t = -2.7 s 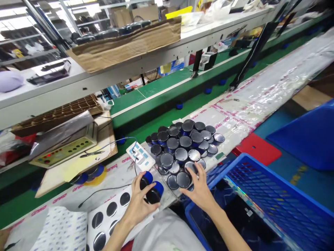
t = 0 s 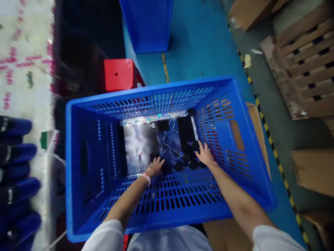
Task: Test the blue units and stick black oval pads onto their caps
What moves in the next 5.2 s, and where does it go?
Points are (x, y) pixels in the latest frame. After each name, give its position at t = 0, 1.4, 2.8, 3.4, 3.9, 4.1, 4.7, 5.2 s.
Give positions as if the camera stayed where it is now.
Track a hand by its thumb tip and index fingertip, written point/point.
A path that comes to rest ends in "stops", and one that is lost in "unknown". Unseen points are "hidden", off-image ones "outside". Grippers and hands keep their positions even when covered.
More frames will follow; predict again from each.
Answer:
bunch of blue units with black caps: (161, 165) hidden outside outside hidden hidden hidden hidden
bunch of blue units with black caps: (195, 149) outside outside outside hidden hidden hidden hidden
pair of blue units with black caps: hidden hidden hidden hidden hidden hidden (183, 160) (168, 157)
blue unit with black cap: (192, 112) (192, 112) (192, 112) (192, 112) (192, 112) (192, 112) (192, 113) (190, 120)
right hand: (196, 151)/(199, 145) outside outside outside (58, 179)/(70, 162) (134, 154)/(139, 147) (187, 122)/(189, 115) (185, 122)/(187, 117)

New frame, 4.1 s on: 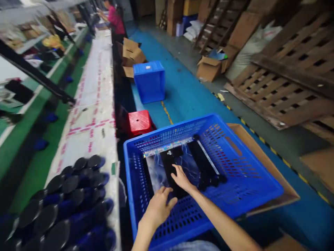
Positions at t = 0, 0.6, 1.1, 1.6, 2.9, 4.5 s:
pair of blue units with black caps: hidden (205, 180) (191, 180) (169, 182) (137, 212) outside
blue unit with black cap: (196, 138) (199, 136) (197, 141) (192, 167) (165, 168) (16, 211)
left hand: (176, 197)/(175, 190) (211, 187)/(208, 176) (196, 185)/(193, 179) (177, 183)/(171, 175) (134, 221)/(119, 208) outside
right hand: (171, 172)/(172, 166) (197, 145)/(196, 140) (195, 145)/(195, 141) (194, 170)/(195, 166) (169, 157)/(168, 154) (35, 181)/(53, 183)

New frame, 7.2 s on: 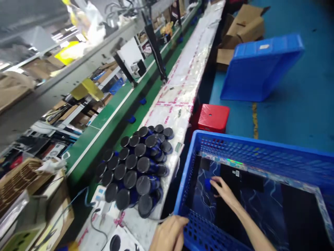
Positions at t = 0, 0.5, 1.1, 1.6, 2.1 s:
blue unit with black cap: (210, 184) (158, 159) (157, 156) stops
left hand: (177, 226)/(186, 220) (126, 208)/(130, 199) (133, 208)/(140, 200) (130, 207)/(137, 199) (125, 210)/(132, 201)
right hand: (209, 181)/(209, 180) (156, 156)/(160, 152) (156, 158)/(159, 152) (156, 149)/(159, 143) (155, 146)/(157, 140)

